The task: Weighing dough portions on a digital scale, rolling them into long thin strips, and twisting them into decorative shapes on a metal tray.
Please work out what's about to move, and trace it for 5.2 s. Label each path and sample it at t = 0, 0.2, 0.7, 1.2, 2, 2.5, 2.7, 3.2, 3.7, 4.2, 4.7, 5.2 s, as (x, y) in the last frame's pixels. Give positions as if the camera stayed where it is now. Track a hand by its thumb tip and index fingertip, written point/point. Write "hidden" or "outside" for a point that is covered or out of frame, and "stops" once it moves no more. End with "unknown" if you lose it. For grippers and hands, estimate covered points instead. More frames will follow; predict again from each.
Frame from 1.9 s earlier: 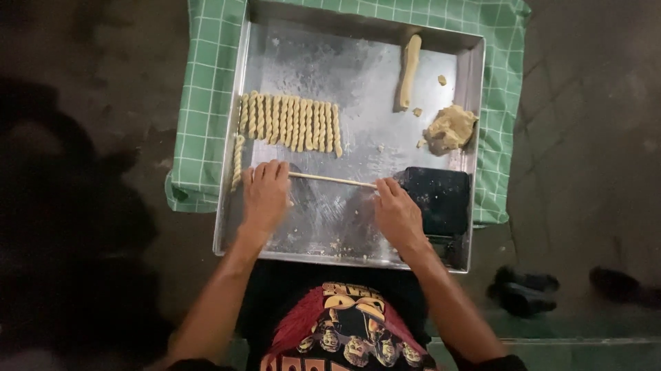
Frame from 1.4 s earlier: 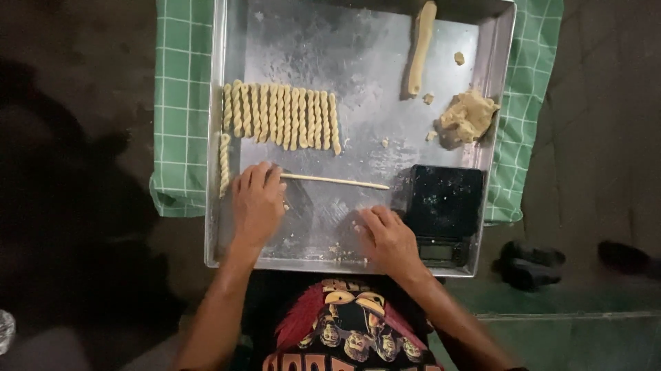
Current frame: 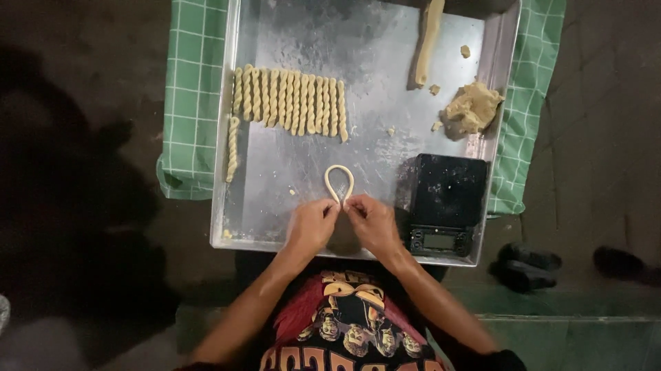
left hand: (339, 208)/(340, 210) (339, 210)/(340, 214) (324, 180)/(324, 172) (331, 178)/(338, 167) (331, 194)/(335, 182) (351, 207)/(349, 201) (355, 206)/(354, 208) (350, 197)/(351, 202) (337, 196)/(337, 201) (329, 198)/(329, 201) (328, 205)/(327, 205) (338, 215)/(338, 211)
right hand: (347, 209)/(345, 204) (347, 210)/(344, 205) (359, 189)/(357, 183) (353, 198)/(349, 191) (353, 216)/(352, 212) (356, 212)/(355, 210) (359, 211)/(357, 211) (359, 184)/(353, 178) (351, 176)/(342, 173) (347, 174)/(343, 167) (344, 209)/(350, 203) (353, 197)/(354, 199)

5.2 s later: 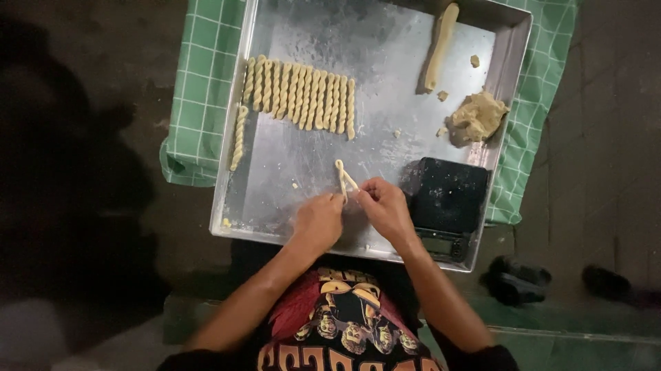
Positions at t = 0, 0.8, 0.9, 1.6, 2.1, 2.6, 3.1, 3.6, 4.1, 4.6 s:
left hand: (339, 209)/(338, 205) (338, 195)/(338, 198) (335, 195)/(334, 196) (347, 206)/(347, 204) (344, 205)/(345, 209) (348, 208)/(342, 213) (353, 207)/(351, 211) (349, 209)/(348, 212) (349, 202)/(352, 198) (353, 196)/(353, 191)
right hand: (355, 192)/(356, 194) (345, 200)/(345, 192) (345, 202)/(346, 194) (351, 197)/(352, 193) (352, 205)/(349, 195) (355, 209)/(358, 200) (360, 211)/(358, 200) (357, 208)/(359, 204) (359, 207)/(358, 202) (364, 206)/(360, 199)

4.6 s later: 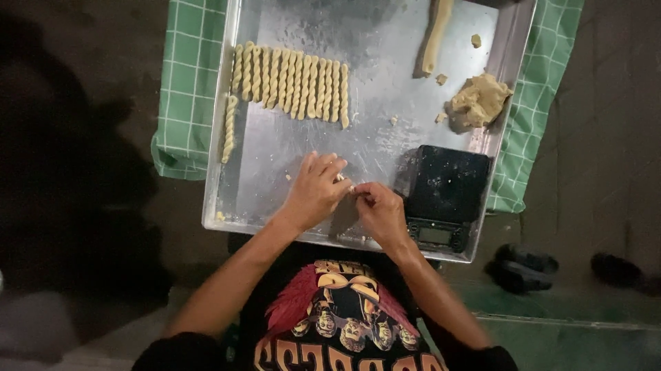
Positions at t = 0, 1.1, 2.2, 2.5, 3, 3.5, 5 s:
left hand: (347, 188)/(348, 183) (342, 186)/(351, 185) (325, 177)/(328, 169) (315, 175)/(325, 168) (326, 169)/(329, 164) (325, 173)/(325, 171) (326, 171)/(322, 171)

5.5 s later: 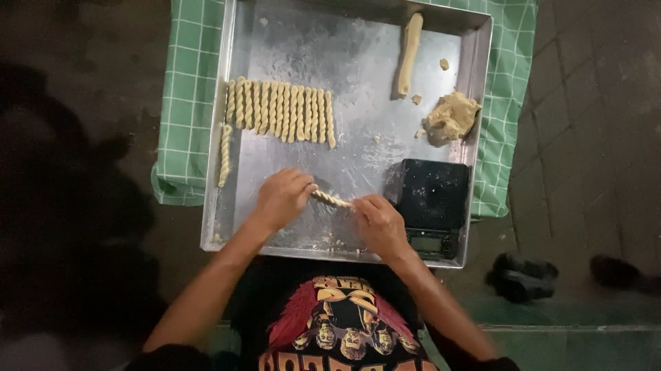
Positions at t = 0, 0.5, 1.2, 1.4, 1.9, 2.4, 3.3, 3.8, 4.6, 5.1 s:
thin dough strip: (330, 199) (330, 198) (329, 199) (327, 199) (325, 204) (314, 205) (238, 161) (238, 160) (234, 154) (236, 160)
left hand: (317, 187)/(311, 188) (314, 186)/(308, 186) (312, 191)/(309, 186) (311, 195)/(309, 188) (338, 217)/(340, 221) (323, 228)/(322, 231) (234, 182)/(232, 190) (232, 181)/(230, 189) (233, 185)/(229, 186) (262, 184)/(259, 188)
right hand: (355, 206)/(353, 207) (356, 207)/(352, 208) (358, 211)/(354, 205) (353, 212)/(352, 209) (336, 224)/(338, 218) (312, 196)/(315, 193) (234, 143)/(229, 137) (238, 138)/(239, 135) (233, 167)/(235, 161) (348, 134)/(349, 123)

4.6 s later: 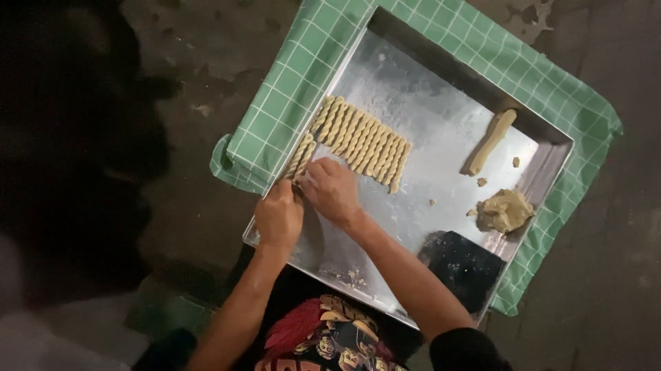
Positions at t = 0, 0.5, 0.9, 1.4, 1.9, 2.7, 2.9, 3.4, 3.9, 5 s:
small dough piece: hidden hidden hidden hidden hidden (489, 230) (468, 277) (472, 278) (449, 278) (395, 288)
left hand: (293, 192)/(290, 192) (323, 204)/(317, 206) (334, 213)/(329, 214) (339, 215)/(332, 214) (339, 214)/(334, 212) (340, 216)/(334, 215) (340, 218)/(334, 218) (342, 222)/(335, 220) (355, 243)/(352, 239) (396, 285)/(394, 283)
right hand: (302, 177)/(306, 172) (416, 191)/(422, 183) (469, 169)/(487, 168) (485, 176)/(494, 169) (483, 173)/(486, 168) (487, 231)/(490, 221) (472, 273)/(473, 264) (477, 289)/(488, 284) (448, 279)/(454, 274) (388, 288)/(395, 284)

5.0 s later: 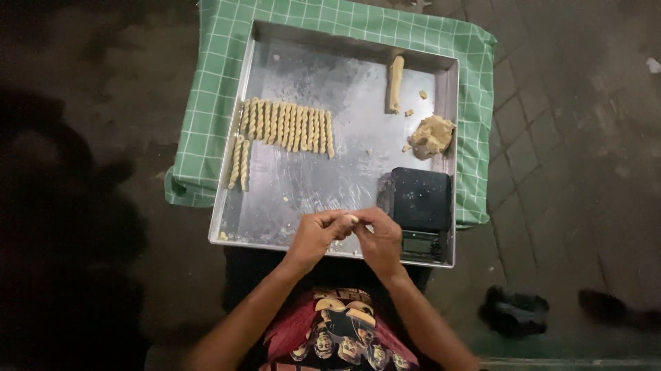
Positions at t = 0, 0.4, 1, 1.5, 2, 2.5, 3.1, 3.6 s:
small dough piece: (352, 220) (345, 230) (337, 224) (344, 229) (350, 223) (350, 226) (352, 233) (350, 222)
left hand: (351, 216)/(352, 218) (348, 228)/(349, 218) (337, 221)/(339, 220) (347, 228)/(352, 216) (350, 221)/(357, 222) (355, 228)/(366, 219) (355, 223)/(355, 242) (356, 221)/(365, 236)
right hand: (347, 222)/(349, 215) (347, 235)/(350, 219) (332, 236)/(337, 223) (348, 229)/(349, 225) (353, 229)/(353, 228) (351, 227)/(351, 219) (348, 234)/(350, 222) (352, 235)/(351, 218)

